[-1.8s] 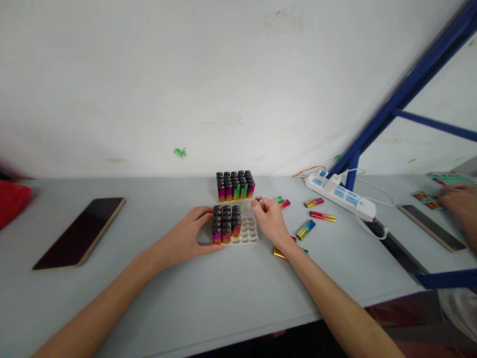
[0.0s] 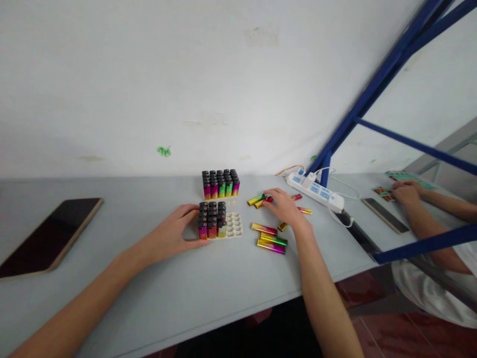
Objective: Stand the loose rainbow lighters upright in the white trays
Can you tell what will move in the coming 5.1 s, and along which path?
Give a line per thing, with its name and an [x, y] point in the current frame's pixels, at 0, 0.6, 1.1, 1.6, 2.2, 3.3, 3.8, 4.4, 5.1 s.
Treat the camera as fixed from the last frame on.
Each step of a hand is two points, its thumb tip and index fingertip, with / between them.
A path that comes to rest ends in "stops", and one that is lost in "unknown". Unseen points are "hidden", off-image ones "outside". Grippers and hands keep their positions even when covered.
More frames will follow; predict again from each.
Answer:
red and gold lighter: [263, 202] [255, 190] [245, 197] [248, 199] [239, 205] [231, 215] stops
left hand: [209, 240]/[207, 218] [204, 241]/[206, 218] [200, 245]/[204, 220] [204, 244]/[206, 219] stops
right hand: [263, 202]/[261, 197] [258, 186]/[261, 188] [247, 178]/[243, 190] [234, 188]/[245, 207] [229, 200]/[236, 211] [223, 214]/[235, 220] [221, 217]/[230, 220] [258, 200]/[257, 197] [251, 182]/[249, 193]

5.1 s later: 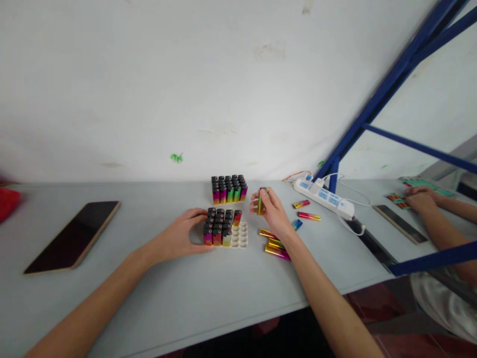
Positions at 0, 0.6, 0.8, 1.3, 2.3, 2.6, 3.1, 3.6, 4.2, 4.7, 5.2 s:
green and gold lighter: [261, 202] [262, 208] [262, 202] [244, 218] [239, 222] stops
red and gold lighter: [301, 204] [301, 204] [301, 204] [301, 204] [301, 204] [301, 204] [299, 202] [268, 180] [259, 197] [263, 200] [262, 201]
right hand: [259, 188]/[257, 198] [245, 203]/[257, 216] [246, 198]/[251, 211] [235, 220]/[247, 229] [231, 228]/[236, 229] [231, 227]/[245, 234] [295, 204]/[293, 203] [268, 181]/[270, 177] [251, 196]/[255, 196] [250, 190]/[259, 211] [252, 192]/[255, 211]

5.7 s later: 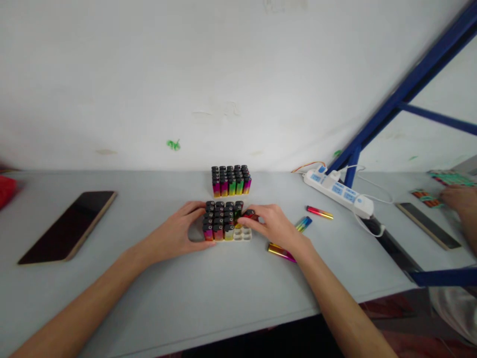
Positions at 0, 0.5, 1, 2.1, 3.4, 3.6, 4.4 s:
red and gold lighter: [248, 218] [239, 221] [239, 219] [239, 219] hidden hidden hidden
blue and gold lighter: [303, 224] [303, 224] [302, 225] [266, 200] [241, 220] stops
right hand: [231, 217]/[249, 227] [223, 232]/[247, 234] [301, 222]/[292, 218] [249, 189]/[263, 210] [242, 220]/[254, 227] [284, 211]/[288, 219] [295, 238]/[298, 233]

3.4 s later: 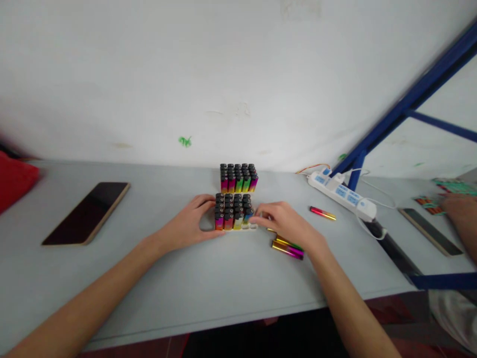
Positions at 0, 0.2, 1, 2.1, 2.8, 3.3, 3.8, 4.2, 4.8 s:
green and gold lighter: [289, 244] [289, 244] [299, 239] [273, 200] [260, 219] [245, 219] [244, 224] stops
red and gold lighter: [280, 229] [280, 229] [280, 229] [280, 229] [280, 229] [280, 229] [280, 229] [287, 207] [271, 189]
left hand: [226, 233]/[222, 210] [226, 232]/[222, 210] [225, 229]/[221, 207] [224, 233]/[220, 212] [224, 235]/[222, 211] [225, 234]/[222, 211] [225, 231]/[221, 210] [219, 234]/[217, 211] [214, 235]/[215, 212]
right hand: [248, 216]/[258, 224] [289, 210]/[292, 217] [298, 236]/[301, 232] [256, 196]/[271, 211] [251, 212]/[271, 226] [248, 221]/[262, 230] [291, 227]/[277, 219] [282, 210]/[284, 208] [259, 182]/[258, 197]

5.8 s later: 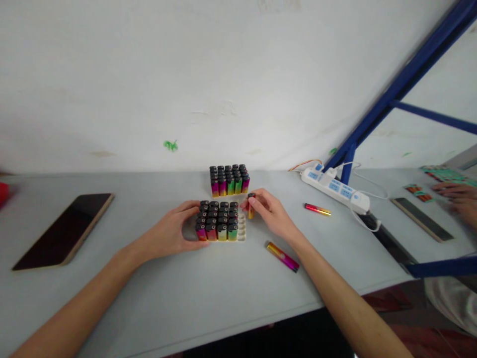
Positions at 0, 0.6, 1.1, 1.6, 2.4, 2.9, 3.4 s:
magenta and gold lighter: [282, 256] [282, 256] [282, 256] [283, 230] [270, 185] [263, 198] [262, 198]
right hand: [246, 196]/[248, 202] [236, 208]/[246, 206] [302, 201]/[301, 193] [276, 233]/[269, 228] [256, 182]/[255, 192] [252, 184]/[260, 207] [259, 183]/[251, 200]

